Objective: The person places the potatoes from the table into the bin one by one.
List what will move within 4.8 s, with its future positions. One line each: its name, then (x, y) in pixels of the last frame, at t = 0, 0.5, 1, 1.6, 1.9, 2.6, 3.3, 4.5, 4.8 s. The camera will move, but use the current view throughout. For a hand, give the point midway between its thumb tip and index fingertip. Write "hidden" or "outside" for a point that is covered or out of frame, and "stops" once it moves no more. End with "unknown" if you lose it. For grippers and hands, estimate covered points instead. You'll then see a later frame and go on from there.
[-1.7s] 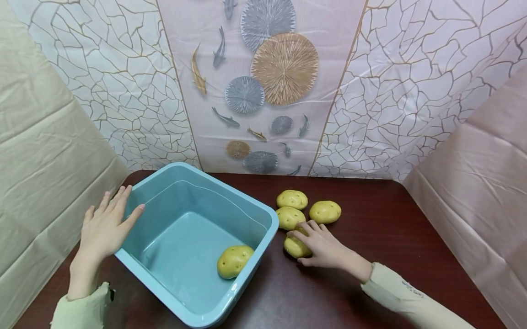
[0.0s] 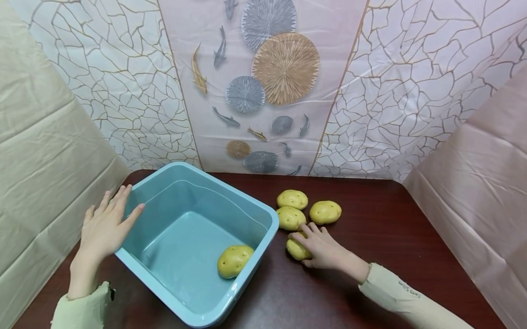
yellow potato: (301, 247) (302, 247) (302, 247) (305, 245) (308, 244) (312, 240) (313, 235) (313, 225) (314, 224)
right hand: (300, 249) (301, 249) (303, 249) (305, 246) (308, 244) (312, 240) (313, 237) (312, 229) (312, 228)

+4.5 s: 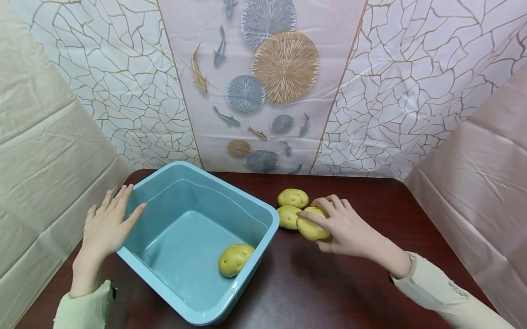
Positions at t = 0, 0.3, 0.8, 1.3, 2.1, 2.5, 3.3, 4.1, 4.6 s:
yellow potato: (314, 224) (315, 222) (314, 222) (308, 222) (297, 220) (288, 220) (274, 218) (257, 222) (249, 220)
right hand: (312, 227) (313, 227) (312, 226) (306, 226) (295, 226) (287, 225) (273, 224) (257, 230) (249, 227)

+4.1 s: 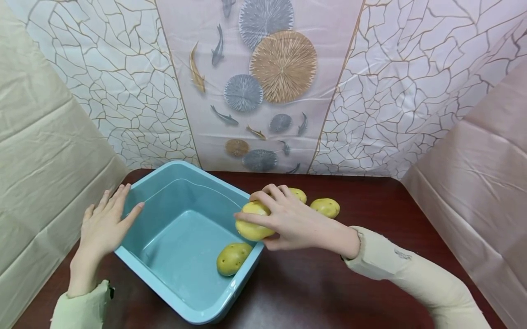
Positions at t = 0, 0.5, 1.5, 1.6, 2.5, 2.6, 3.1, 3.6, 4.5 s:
yellow potato: (255, 221) (247, 219) (236, 208) (235, 209) (223, 206) (222, 206) (216, 204) (214, 203) (157, 247)
right hand: (255, 229) (247, 226) (237, 215) (236, 214) (225, 213) (224, 213) (219, 211) (216, 210) (213, 207)

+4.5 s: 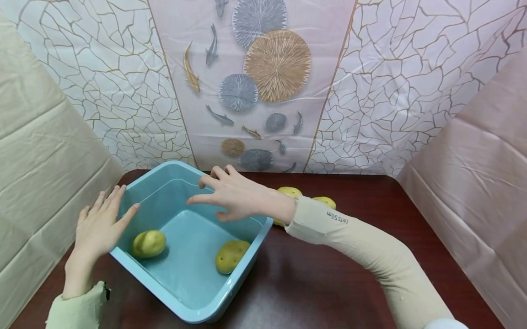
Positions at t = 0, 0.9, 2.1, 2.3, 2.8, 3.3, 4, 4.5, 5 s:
right hand: (209, 207) (216, 213) (227, 221) (228, 222) (234, 222) (240, 221) (248, 220) (254, 219) (261, 219)

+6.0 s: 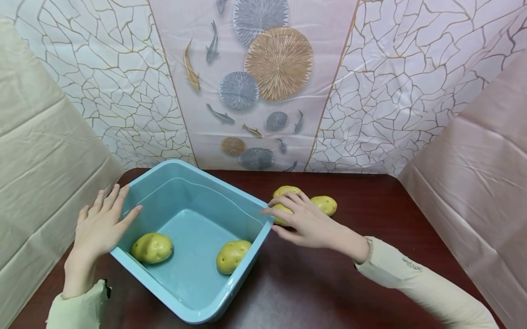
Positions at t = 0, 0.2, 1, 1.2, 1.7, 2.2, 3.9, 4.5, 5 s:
right hand: (273, 219) (273, 219) (282, 216) (286, 216) (291, 214) (293, 214) (287, 211) (283, 213) (281, 216)

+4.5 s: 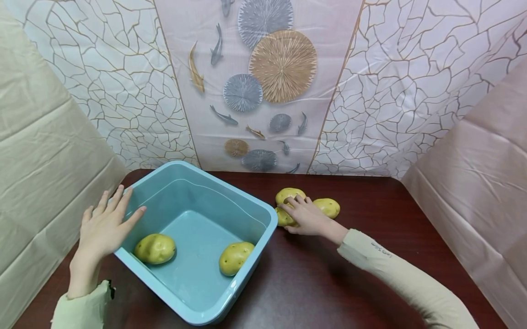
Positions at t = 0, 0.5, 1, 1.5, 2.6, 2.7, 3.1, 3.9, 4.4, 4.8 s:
yellow potato: (288, 216) (288, 216) (289, 217) (291, 220) (292, 222) (292, 222) (292, 223) (296, 221) (299, 218) (301, 216)
right hand: (286, 215) (284, 218) (284, 219) (288, 221) (291, 225) (291, 225) (291, 225) (295, 224) (297, 220) (300, 217)

